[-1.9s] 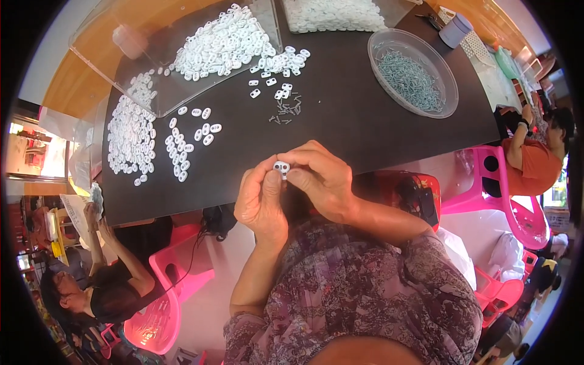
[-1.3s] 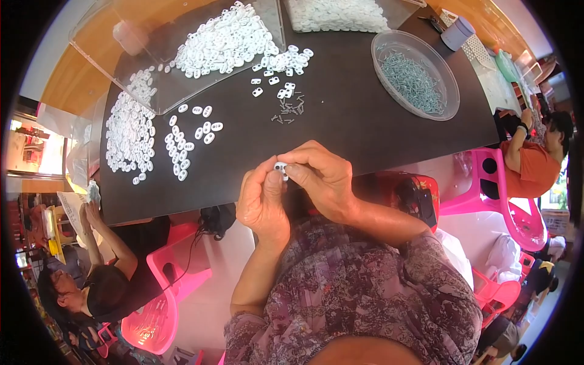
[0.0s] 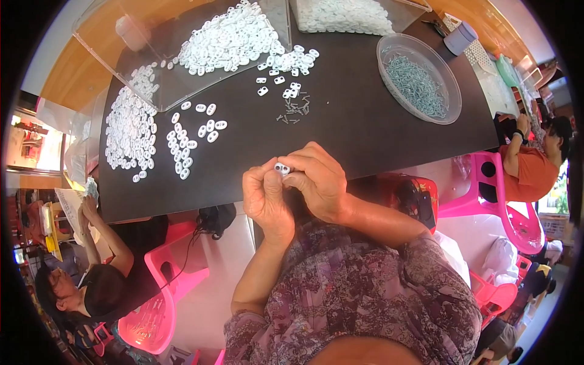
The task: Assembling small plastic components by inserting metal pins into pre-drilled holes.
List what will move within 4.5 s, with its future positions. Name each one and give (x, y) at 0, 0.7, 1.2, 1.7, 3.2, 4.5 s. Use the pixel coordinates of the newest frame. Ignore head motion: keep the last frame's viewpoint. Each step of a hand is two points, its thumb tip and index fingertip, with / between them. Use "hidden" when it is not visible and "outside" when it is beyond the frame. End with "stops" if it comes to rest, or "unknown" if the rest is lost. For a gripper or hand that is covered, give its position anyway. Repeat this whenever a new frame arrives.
white two-hole plastic cord lock: (282, 169) (280, 167) (333, 67) outside hidden hidden
left hand: (272, 173)/(274, 164) (269, 170)/(274, 170) (274, 124)/(273, 114) (268, 112)/(267, 110) (263, 105)/(261, 114) (271, 106)/(268, 99)
right hand: (287, 175)/(285, 159) (285, 172)/(283, 160) (339, 74)/(338, 59) outside (274, 112)/(276, 111) (315, 108)/(315, 106)

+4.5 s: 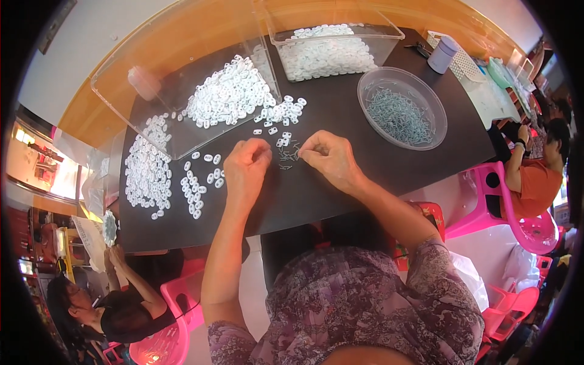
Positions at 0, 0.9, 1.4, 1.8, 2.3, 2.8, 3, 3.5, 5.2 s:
white plastic cord lock insert: hidden (268, 190) (270, 199) (269, 203) (267, 205) (268, 207) (268, 207) (268, 208) hidden
small metal spring pin: (297, 154) (278, 188) (279, 193) (277, 197) (276, 200) (276, 203) (276, 203) (275, 204) (265, 196)
left hand: (267, 155)/(264, 149) (272, 188)/(271, 183) (273, 197)/(270, 189) (272, 203)/(270, 197) (268, 205)/(270, 200) (268, 206)/(271, 202) (268, 206)/(272, 202) (268, 207)/(271, 204) (255, 195)/(260, 195)
right hand: (305, 153)/(305, 152) (286, 189)/(285, 183) (285, 193)/(284, 190) (283, 198)/(282, 194) (282, 204)/(279, 195) (283, 203)/(281, 195) (282, 204)/(280, 196) (281, 204)/(279, 198) (296, 149)/(293, 146)

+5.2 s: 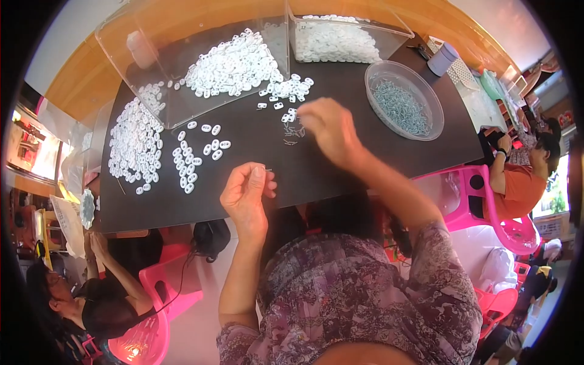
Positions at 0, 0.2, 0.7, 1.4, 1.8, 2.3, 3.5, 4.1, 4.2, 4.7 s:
white plastic cord lock insert: hidden hidden hidden hidden hidden (279, 168) (279, 177) stops
small metal spring pin: (268, 170) (270, 171) (269, 172) (268, 173) (265, 172) (286, 170) (285, 176) (284, 177) hidden hidden
white oval plastic shell: hidden hidden (307, 97) (310, 97) (304, 130) (297, 173) (290, 170) (288, 172) stops
right hand: (302, 125)/(299, 122) (316, 84)/(307, 78) (318, 93)/(308, 90) (314, 99)/(312, 93) (310, 134)/(303, 125) (300, 164)/(296, 167) (295, 170)/(288, 164) (293, 173)/(288, 169) (294, 174)/(289, 170) (295, 177)/(289, 169)

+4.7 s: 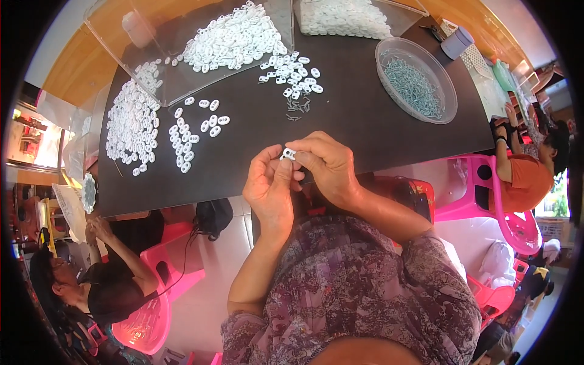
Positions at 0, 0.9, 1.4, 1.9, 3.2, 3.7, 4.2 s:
left hand: (285, 159)/(283, 150) (280, 155)/(280, 143) (282, 158)/(280, 146) (288, 161)/(284, 146) (284, 163)/(281, 147) (282, 167)/(278, 150) (281, 172)/(277, 158)
right hand: (299, 155)/(292, 147) (297, 160)/(292, 141) (294, 163)/(293, 146) (296, 165)/(294, 149) (294, 166)/(294, 146) (287, 170)/(290, 153) (287, 168)/(289, 156)

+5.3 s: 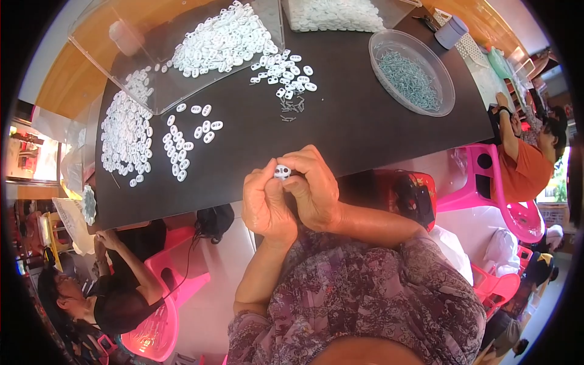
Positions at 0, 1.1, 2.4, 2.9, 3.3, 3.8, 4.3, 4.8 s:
white plastic cord lock insert: (282, 175) (321, 81) hidden hidden hidden hidden hidden hidden
white oval plastic shell: (282, 171) (322, 79) hidden hidden hidden hidden hidden hidden
left hand: (278, 178)/(272, 162) (259, 139)/(259, 126) (271, 129)/(271, 125) (270, 133)/(274, 129) (263, 122)/(268, 108) (275, 113)/(274, 109) (261, 122)/(259, 119) (255, 124)/(254, 113)
right hand: (280, 180)/(285, 162) (327, 87)/(326, 74) (330, 73)/(327, 69) (322, 98)/(321, 94) (323, 100)/(322, 97) (319, 101)/(316, 97) (288, 88)/(285, 85) (283, 87)/(287, 85)

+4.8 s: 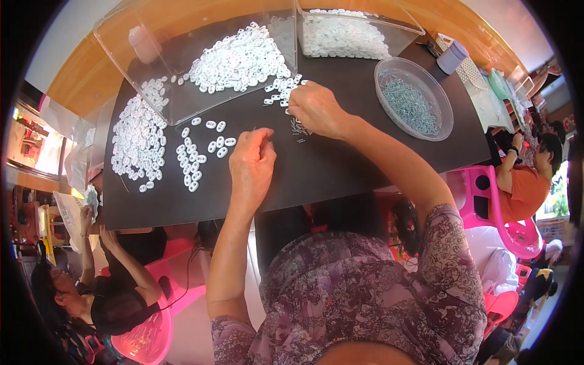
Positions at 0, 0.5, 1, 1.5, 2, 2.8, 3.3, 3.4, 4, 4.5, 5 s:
white plastic cord lock insert: (288, 124) (284, 133) (281, 148) (284, 154) (281, 153) (282, 152) (288, 156) (282, 156) (275, 160) stops
small metal spring pin: hidden hidden hidden hidden (279, 141) (283, 145) (292, 148) (289, 150) (283, 160) stops
left hand: (266, 143)/(266, 133) (268, 144)/(270, 139) (274, 140)/(275, 137) (281, 145)/(279, 139) (275, 144)/(270, 142) (276, 152)/(273, 147) (290, 160)/(290, 152) (286, 161)/(284, 154) (275, 160)/(279, 157) (274, 162)/(277, 162) (275, 162)/(279, 163)
right hand: (293, 109)/(297, 108) (290, 133)/(293, 129) (287, 143)/(284, 139) (285, 145)/(284, 146) (286, 140)/(286, 145) (293, 142)/(290, 148) (301, 144)/(297, 151) (300, 146)/(296, 152) (293, 156)/(291, 162) (290, 160)/(286, 164) (289, 159)/(287, 165)

